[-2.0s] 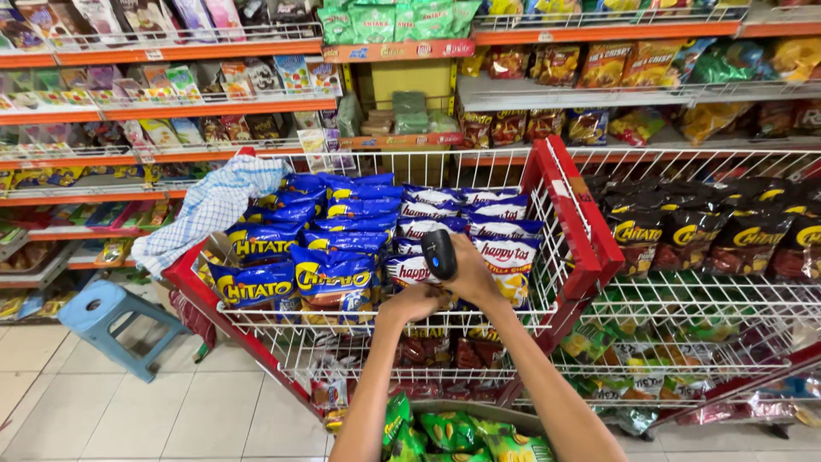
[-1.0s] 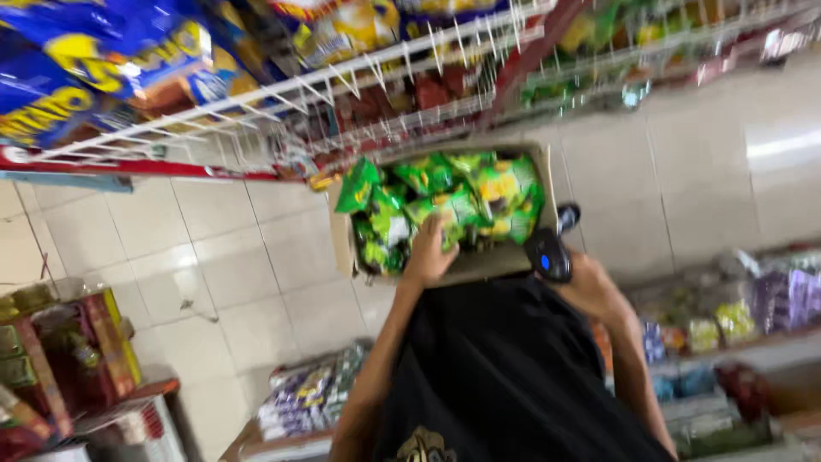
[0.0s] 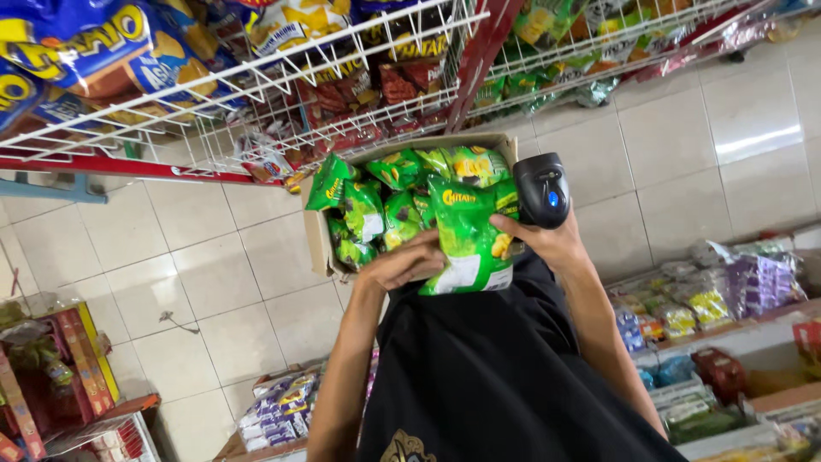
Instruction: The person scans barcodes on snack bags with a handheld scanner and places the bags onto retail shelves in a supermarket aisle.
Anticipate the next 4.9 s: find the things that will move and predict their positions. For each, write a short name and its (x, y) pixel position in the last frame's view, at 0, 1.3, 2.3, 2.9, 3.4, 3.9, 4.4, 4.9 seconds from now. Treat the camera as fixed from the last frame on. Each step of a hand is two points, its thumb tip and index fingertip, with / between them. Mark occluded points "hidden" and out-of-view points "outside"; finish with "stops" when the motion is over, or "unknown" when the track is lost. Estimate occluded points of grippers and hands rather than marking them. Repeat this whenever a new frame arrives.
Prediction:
black handheld barcode scanner: (543, 190) outside (735, 38) outside outside outside outside (708, 14)
green Chitato Lite chip bag: (470, 236) (713, 103) (707, 7) outside outside outside outside (679, 9)
left hand: (443, 249)/(455, 228) (656, 121)/(686, 126) (543, 36)/(501, 17) (556, 24)/(495, 40) outside/(500, 6) outside/(485, 29) (525, 32)/(492, 31) (507, 5)/(466, 0)
right hand: (497, 222)/(511, 195) outside (729, 50)/(744, 9) (780, 16)/outside outside outside outside (708, 30)/(696, 1)

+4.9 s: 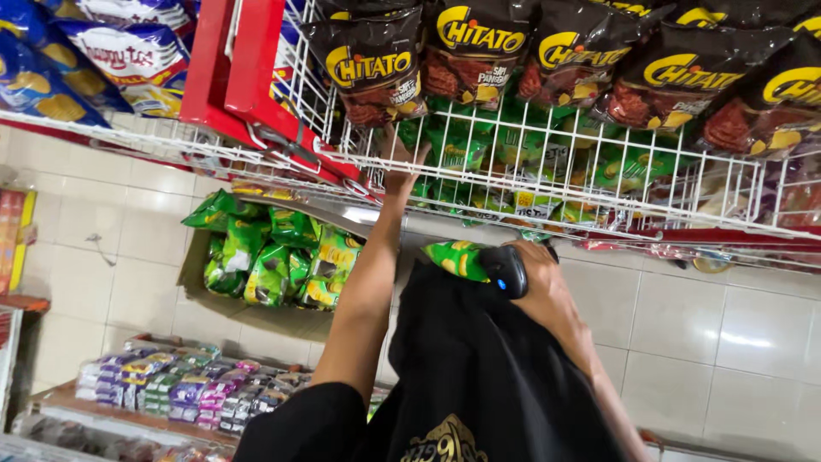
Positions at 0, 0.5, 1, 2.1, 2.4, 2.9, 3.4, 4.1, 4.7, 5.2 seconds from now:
black handheld barcode scanner: (505, 271) (518, 255) (482, 214) (498, 240) (506, 251) (512, 259) (447, 293) (354, 326) (436, 365) (515, 412)
green Chitato Lite chip bag: (459, 259) (479, 224) (475, 193) (414, 160) (410, 161) (402, 177) (396, 189) stops
green Chitato Lite chip bag: (339, 254) (339, 254) (339, 254) (339, 254) (339, 254) (339, 254) (339, 254) (312, 292) (373, 352) (452, 361)
left hand: (427, 140)/(387, 117) (428, 161)/(407, 139) (462, 204)/(460, 183) (459, 178)/(443, 178) (451, 180)/(441, 185) (433, 190)/(416, 174) (365, 316)/(352, 306) (301, 308)/(292, 298) (347, 346)/(343, 303) (399, 349)/(416, 323)
right hand: (502, 283)/(499, 255) (510, 263)/(522, 236) (487, 221)/(496, 196) (485, 253)/(497, 240) (494, 268)/(505, 258) (500, 279)/(513, 264) (443, 321)/(451, 306) (341, 349)/(356, 330) (387, 383)/(413, 355) (487, 403)/(527, 389)

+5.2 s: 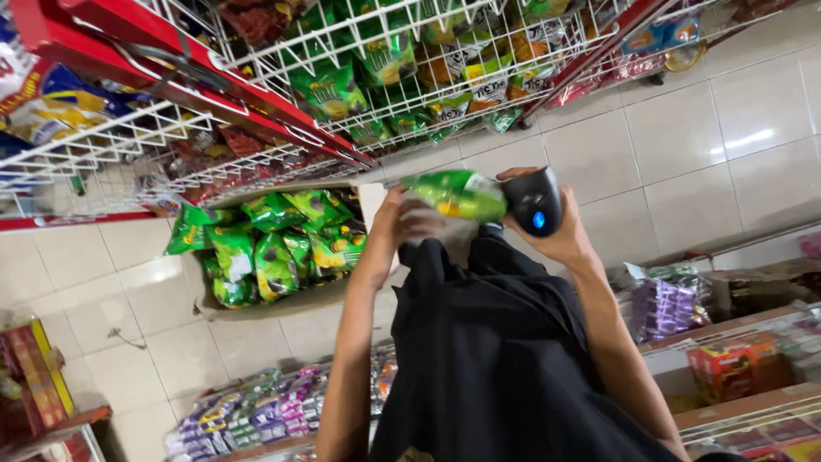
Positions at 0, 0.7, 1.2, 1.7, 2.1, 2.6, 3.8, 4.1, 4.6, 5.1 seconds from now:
black handheld barcode scanner: (534, 201) (663, 199) (656, 216) (611, 120) (506, 118) (455, 122) (480, 129) (489, 121) (449, 131) (399, 275)
green Chitato Lite chip bag: (455, 195) (503, 142) (519, 136) (516, 184) (451, 131) (408, 72) (398, 66) (394, 69) (414, 96) (414, 96)
green Chitato Lite chip bag: (337, 249) (337, 249) (337, 249) (337, 249) (337, 249) (337, 249) (337, 249) (337, 249) (337, 249) (376, 273)
left hand: (395, 195)/(407, 181) (542, 168)/(504, 123) (560, 159)/(510, 111) (506, 174)/(538, 186) (438, 177)/(420, 169) (402, 87)/(388, 67) (397, 82)/(404, 39) (404, 79)/(393, 48) (404, 149)/(396, 123) (397, 252)/(359, 273)
right hand: (504, 208)/(535, 177) (625, 221)/(631, 231) (622, 239)/(634, 257) (579, 167)/(598, 115) (501, 125)/(514, 93) (459, 137)/(446, 97) (469, 136)/(478, 127) (474, 132)/(484, 124) (441, 155)/(448, 143) (415, 282)/(389, 276)

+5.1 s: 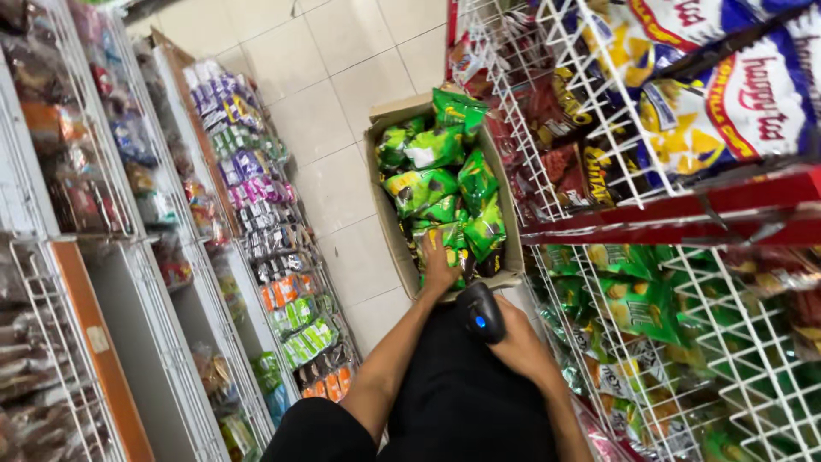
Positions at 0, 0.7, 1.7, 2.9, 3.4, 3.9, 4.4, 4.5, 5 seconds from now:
black handheld barcode scanner: (481, 312) (602, 295) outside outside outside (669, 429) (682, 443) (687, 440) (682, 453)
green Chitato Lite chip bag: (443, 246) (517, 281) outside outside (658, 417) (677, 329) (695, 300) (710, 299) (726, 310)
left hand: (470, 266)/(441, 230) (500, 261)/(513, 230) outside outside/(620, 450) (625, 412)/(616, 398) (678, 304)/(654, 316) (694, 324)/(682, 305) (701, 325)/(693, 310) (725, 317)/(726, 310)
right hand: (479, 331)/(477, 300) (564, 287)/(587, 269) outside outside (651, 452)/(677, 447) (657, 407)/(654, 398) (672, 418)/(665, 413) (674, 416)/(667, 410) (664, 430)/(664, 428)

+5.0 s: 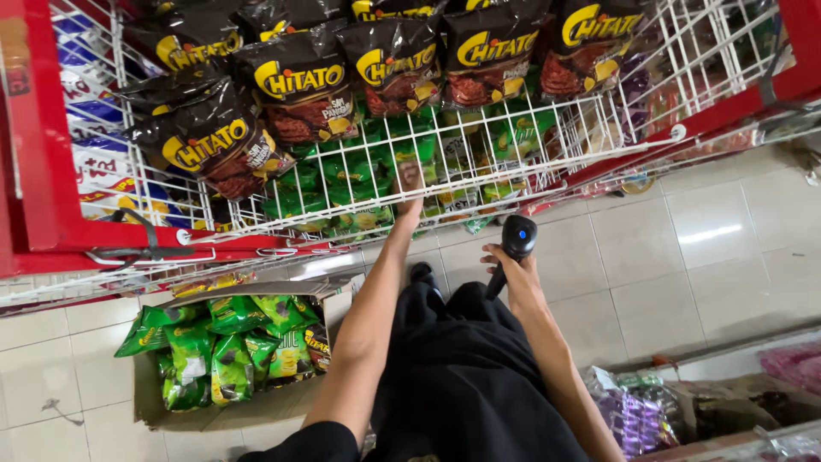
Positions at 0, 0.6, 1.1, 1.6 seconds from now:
black handheld barcode scanner: (517, 239) (509, 239) (443, 261) (289, 366)
green Chitato Lite chip bag: (414, 157) (394, 155) stops
left hand: (420, 159)/(417, 154) (445, 213)/(439, 196) (385, 295)/(379, 284) (270, 346)/(264, 342)
right hand: (493, 250)/(497, 242) (486, 256)/(487, 251) (438, 276)/(437, 277) (291, 393)/(301, 385)

